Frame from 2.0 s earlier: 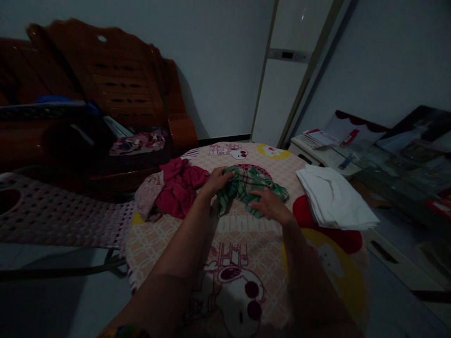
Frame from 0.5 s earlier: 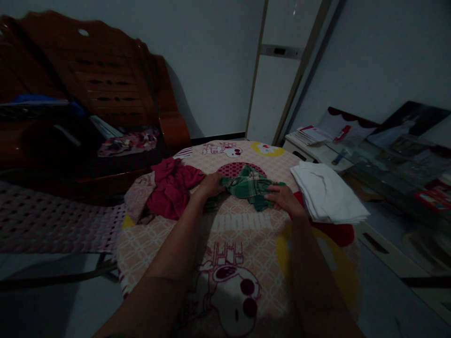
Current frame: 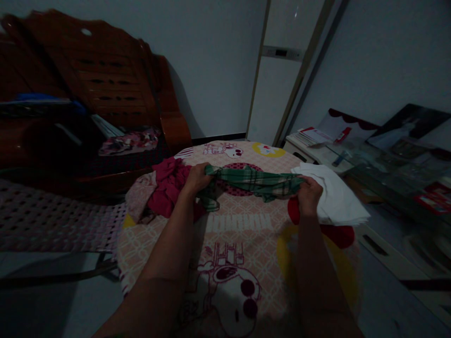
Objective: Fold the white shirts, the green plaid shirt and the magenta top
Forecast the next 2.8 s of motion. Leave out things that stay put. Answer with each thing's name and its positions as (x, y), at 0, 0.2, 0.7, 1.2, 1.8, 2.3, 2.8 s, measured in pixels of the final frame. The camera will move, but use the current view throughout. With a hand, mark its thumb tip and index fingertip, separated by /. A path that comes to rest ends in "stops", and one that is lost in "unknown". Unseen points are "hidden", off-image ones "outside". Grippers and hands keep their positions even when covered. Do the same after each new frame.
green plaid shirt: (250, 182) (250, 182) (240, 180) (247, 199) (244, 189) stops
left hand: (212, 175)/(214, 175) (212, 174)/(217, 172) (216, 167)/(217, 166) (210, 171)/(214, 172) (206, 158)/(210, 146) (225, 186)/(227, 188) (243, 200)/(239, 205)
right hand: (299, 184)/(294, 176) (299, 181)/(293, 177) (273, 191)/(271, 188) (292, 181)/(284, 182) (283, 167)/(285, 152) (276, 192)/(275, 194) (271, 200)/(273, 206)

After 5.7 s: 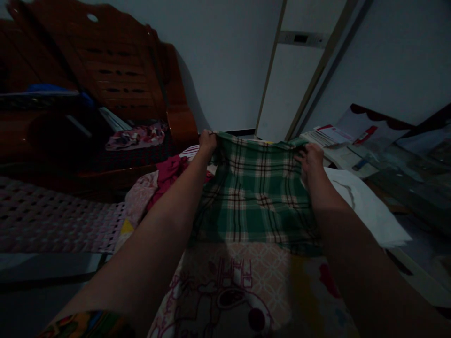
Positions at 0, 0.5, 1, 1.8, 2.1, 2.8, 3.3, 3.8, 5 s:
green plaid shirt: (257, 192) (257, 192) (252, 195) (261, 190) (261, 186) (261, 190) (257, 201) stops
right hand: (300, 143)/(299, 144) (295, 145)/(295, 148) (280, 179)/(275, 179) (284, 241)/(275, 233) (286, 228)/(278, 226) (295, 232)/(286, 227) (298, 267)/(291, 265) (336, 228)/(331, 235) (333, 242)/(332, 236)

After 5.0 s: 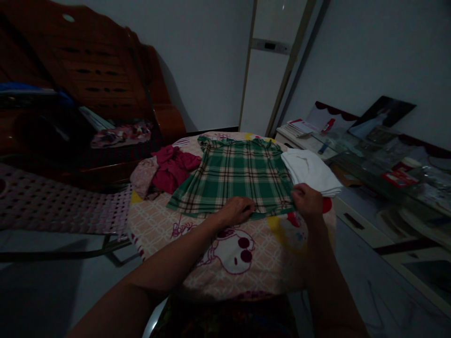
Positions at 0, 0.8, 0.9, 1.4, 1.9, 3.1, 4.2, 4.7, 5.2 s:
left hand: (250, 211)/(252, 214) (247, 211)/(254, 212) (248, 212)/(254, 213) (229, 195)/(232, 195) (187, 184)/(187, 182) (172, 185)/(170, 179) (175, 189)/(173, 191) stops
right hand: (293, 194)/(293, 191) (287, 205)/(282, 204) (287, 206)/(282, 206) (282, 205)/(277, 207) (247, 216)/(247, 215) (248, 213)/(247, 217) (216, 212)/(215, 215) (214, 213)/(213, 215) (213, 211)/(211, 212)

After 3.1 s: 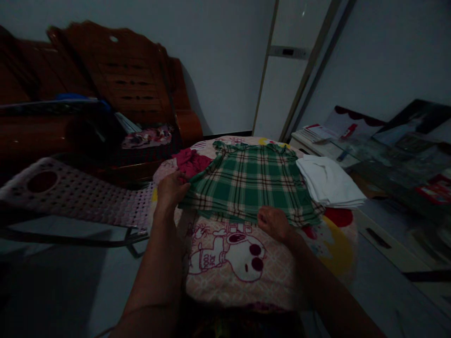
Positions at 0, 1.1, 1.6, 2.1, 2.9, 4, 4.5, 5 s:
green plaid shirt: (252, 182) (253, 184) (252, 184) (253, 185) (253, 184) (261, 184) (264, 182) (264, 186)
left hand: (189, 185)/(188, 180) (192, 189)/(190, 192) (192, 189)/(190, 192) (192, 189)/(190, 192) (201, 183)/(195, 187) (228, 153)/(225, 149) unknown
right hand: (261, 219)/(260, 222) (229, 215)/(227, 218) (226, 216)/(225, 218) (225, 213)/(224, 214) (220, 209)/(219, 215) (239, 201)/(237, 195) (248, 201)/(243, 192) (255, 206)/(251, 188)

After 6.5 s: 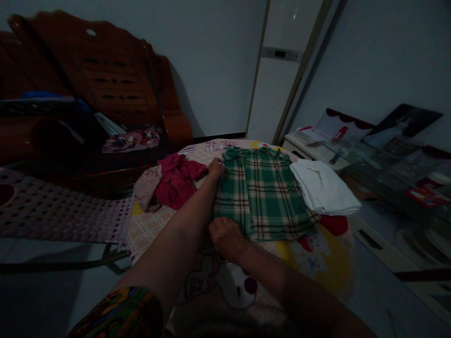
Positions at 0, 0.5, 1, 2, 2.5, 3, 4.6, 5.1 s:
green plaid shirt: (259, 193) (257, 193) (253, 194) (255, 194) (255, 194) (256, 195) (243, 195) (242, 195)
right hand: (213, 232)/(212, 233) (207, 234)/(205, 235) (202, 243)/(202, 246) (314, 214)/(314, 216) (323, 222)/(319, 224) unknown

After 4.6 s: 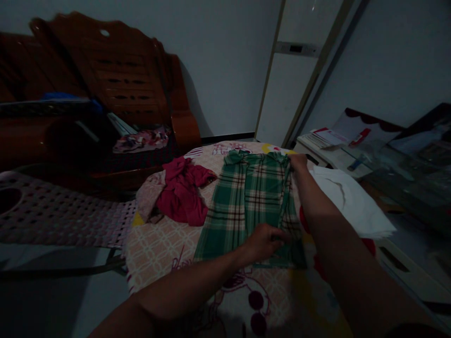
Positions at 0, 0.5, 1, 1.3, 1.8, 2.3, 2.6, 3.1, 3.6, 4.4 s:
left hand: (280, 245)/(289, 243) (279, 258)/(282, 260) (276, 254)/(275, 257) (272, 255)/(272, 257) (269, 257)/(269, 257) (269, 258)/(269, 261) (270, 259)/(269, 262) (270, 260)/(269, 263) (267, 267)/(260, 269) (215, 212)/(205, 223)

